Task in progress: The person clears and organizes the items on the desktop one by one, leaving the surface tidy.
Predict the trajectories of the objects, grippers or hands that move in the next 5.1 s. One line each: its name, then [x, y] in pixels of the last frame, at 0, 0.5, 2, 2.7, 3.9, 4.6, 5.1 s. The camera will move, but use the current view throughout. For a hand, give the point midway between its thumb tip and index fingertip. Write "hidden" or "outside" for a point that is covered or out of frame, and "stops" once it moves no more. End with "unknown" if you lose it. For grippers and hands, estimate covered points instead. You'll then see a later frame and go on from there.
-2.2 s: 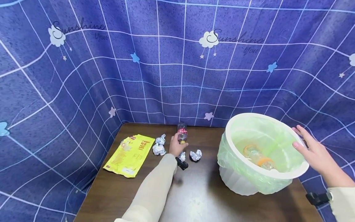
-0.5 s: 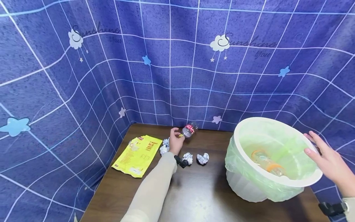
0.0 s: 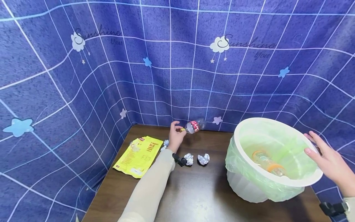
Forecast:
clear plastic bottle with red label and yellow cap: [194, 126] [198, 120] [235, 109] [257, 125] [261, 149] stops
left hand: [178, 127] [181, 121] [208, 106] [229, 116] [200, 120] [184, 144] [184, 154]

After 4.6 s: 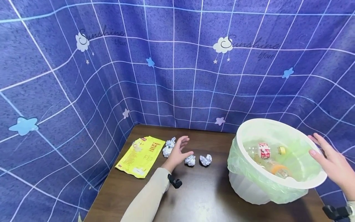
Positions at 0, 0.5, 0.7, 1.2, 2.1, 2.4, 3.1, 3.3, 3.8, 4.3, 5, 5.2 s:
crumpled white paper ball: [190, 160] [190, 160] [190, 160] [190, 159] [192, 148] [193, 144] [202, 133] [207, 129] [220, 121] [235, 121] [253, 128] [256, 130]
left hand: [186, 144] [186, 154] [186, 155] [186, 157] [187, 145] [188, 141] [197, 130] [202, 126] [215, 117] [230, 116] [253, 123] [256, 124]

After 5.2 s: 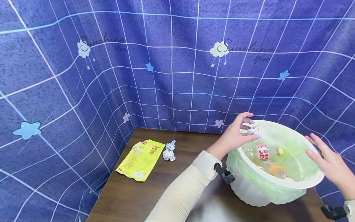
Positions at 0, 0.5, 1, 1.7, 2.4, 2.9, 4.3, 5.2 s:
crumpled white paper ball: [254, 131] [246, 154] stops
crumpled white paper ball: [206, 162] [206, 162] [206, 162] [206, 162] [206, 162] [204, 153] [223, 122] [243, 122]
left hand: [252, 125] [232, 120] [212, 131] [203, 152] [203, 160] [201, 151] [218, 119] [238, 117]

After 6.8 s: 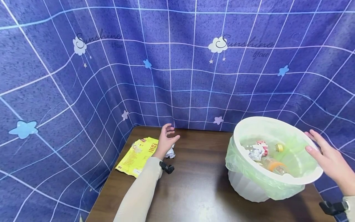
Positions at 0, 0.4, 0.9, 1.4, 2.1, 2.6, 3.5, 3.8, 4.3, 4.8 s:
crumpled white paper ball: [170, 154] [170, 154] [170, 152] [171, 151] [173, 145] [177, 138] [186, 127] [188, 125] [200, 120] [214, 118]
left hand: [171, 130] [165, 139] [165, 146] [166, 149] [167, 141] [172, 133] [180, 122] [182, 120] [195, 114] [209, 111]

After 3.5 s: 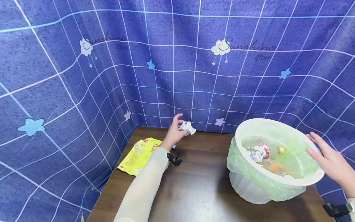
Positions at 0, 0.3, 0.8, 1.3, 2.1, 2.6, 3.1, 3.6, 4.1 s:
crumpled white paper ball: [188, 128] [191, 125] [203, 121] [217, 118] [243, 124] [253, 143] hidden hidden hidden
left hand: [182, 123] [185, 120] [197, 115] [212, 112] [241, 116] [251, 124] [229, 120] [187, 122] [172, 134]

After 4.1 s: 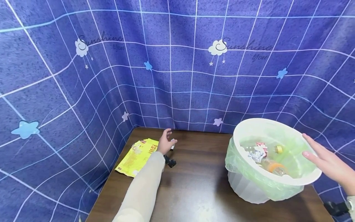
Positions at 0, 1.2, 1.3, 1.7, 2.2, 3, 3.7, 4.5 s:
crumpled white paper ball: [172, 147] [173, 146] [174, 147] [174, 147] [177, 142] [191, 126] [210, 116] [238, 118]
left hand: [170, 135] [169, 147] [170, 148] [171, 150] [173, 142] [185, 123] [205, 112] [233, 113]

